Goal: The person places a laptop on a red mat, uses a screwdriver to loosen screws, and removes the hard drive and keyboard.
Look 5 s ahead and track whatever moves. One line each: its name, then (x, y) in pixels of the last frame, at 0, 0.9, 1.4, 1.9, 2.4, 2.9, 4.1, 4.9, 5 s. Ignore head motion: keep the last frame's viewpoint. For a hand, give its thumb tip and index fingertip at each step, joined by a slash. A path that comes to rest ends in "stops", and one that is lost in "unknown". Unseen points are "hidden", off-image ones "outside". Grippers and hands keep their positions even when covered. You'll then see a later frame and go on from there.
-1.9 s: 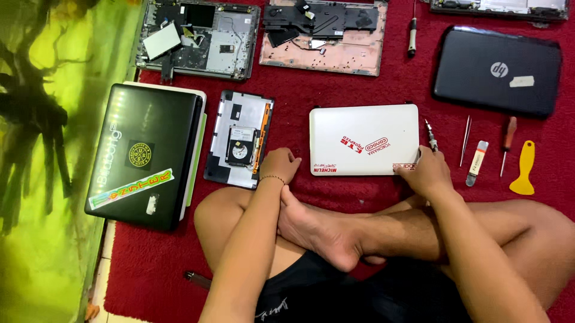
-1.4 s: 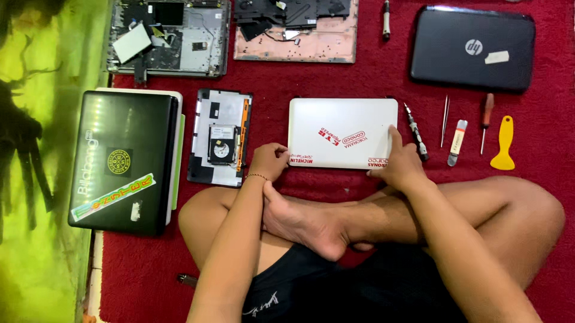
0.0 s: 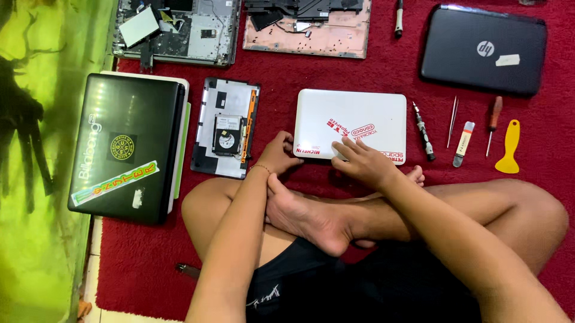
white netbook with red stickers: (350, 127) (349, 122) (350, 126) (347, 99) (349, 96) (351, 108) (358, 110) (353, 111) (350, 110)
left hand: (301, 161)/(293, 141) (300, 158)/(293, 143) (299, 156)/(292, 144) (299, 156)/(290, 146) (300, 156)/(291, 143) (294, 163)/(295, 155) (368, 193)/(351, 170) (298, 139)/(294, 126) (301, 142)/(297, 127)
right hand: (342, 161)/(326, 158) (343, 154)/(340, 132) (354, 127)/(346, 111) (353, 20)/(355, 6) (395, 111)/(397, 99) (399, 143)/(403, 135) (390, 70)/(393, 28) (467, 117)/(470, 109) (442, 111)/(442, 105)

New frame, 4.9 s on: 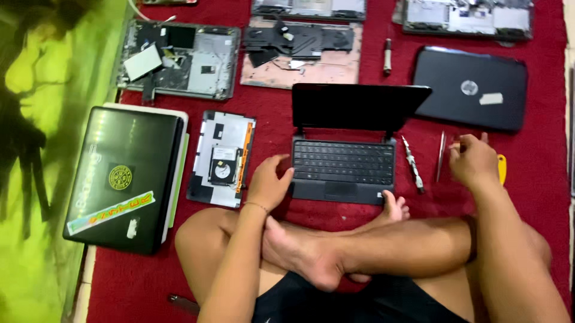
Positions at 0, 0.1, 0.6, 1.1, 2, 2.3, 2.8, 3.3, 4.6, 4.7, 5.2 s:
black netbook keyboard: (343, 162) (343, 162) (343, 162) (343, 162) (341, 159) (340, 158) (338, 160) (340, 159) (353, 177) (352, 186) (354, 175)
flat metal pry tool with white label: hidden hidden hidden hidden hidden hidden (318, 137) hidden (444, 183) stops
left hand: (292, 169)/(288, 156) (295, 171)/(291, 156) (311, 173)/(309, 149) (310, 172)/(310, 151) (309, 171)/(310, 151) (308, 172)/(306, 145) (308, 171)/(305, 143) (311, 172)/(310, 139) (310, 179)/(310, 173) (313, 188)/(309, 179) (310, 178)/(309, 173)
right hand: (456, 149)/(458, 140) (430, 144)/(430, 137) (322, 139)/(324, 138) (320, 135)/(323, 137) (321, 136)/(322, 136) (317, 135)/(322, 137) (326, 138)/(329, 139) (325, 135)/(325, 137) (398, 184)/(396, 172) (398, 193)/(394, 182) (397, 185)/(395, 175)

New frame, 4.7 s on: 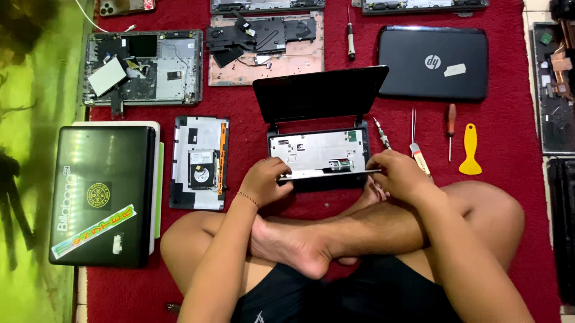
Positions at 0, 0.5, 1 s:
black netbook keyboard: (329, 175) (329, 165) (243, 137)
left hand: (292, 183)/(288, 174) (288, 173)/(286, 168) (211, 170)/(208, 161)
right hand: (375, 176)/(370, 166) (372, 169)/(369, 159) (289, 128)/(291, 100)

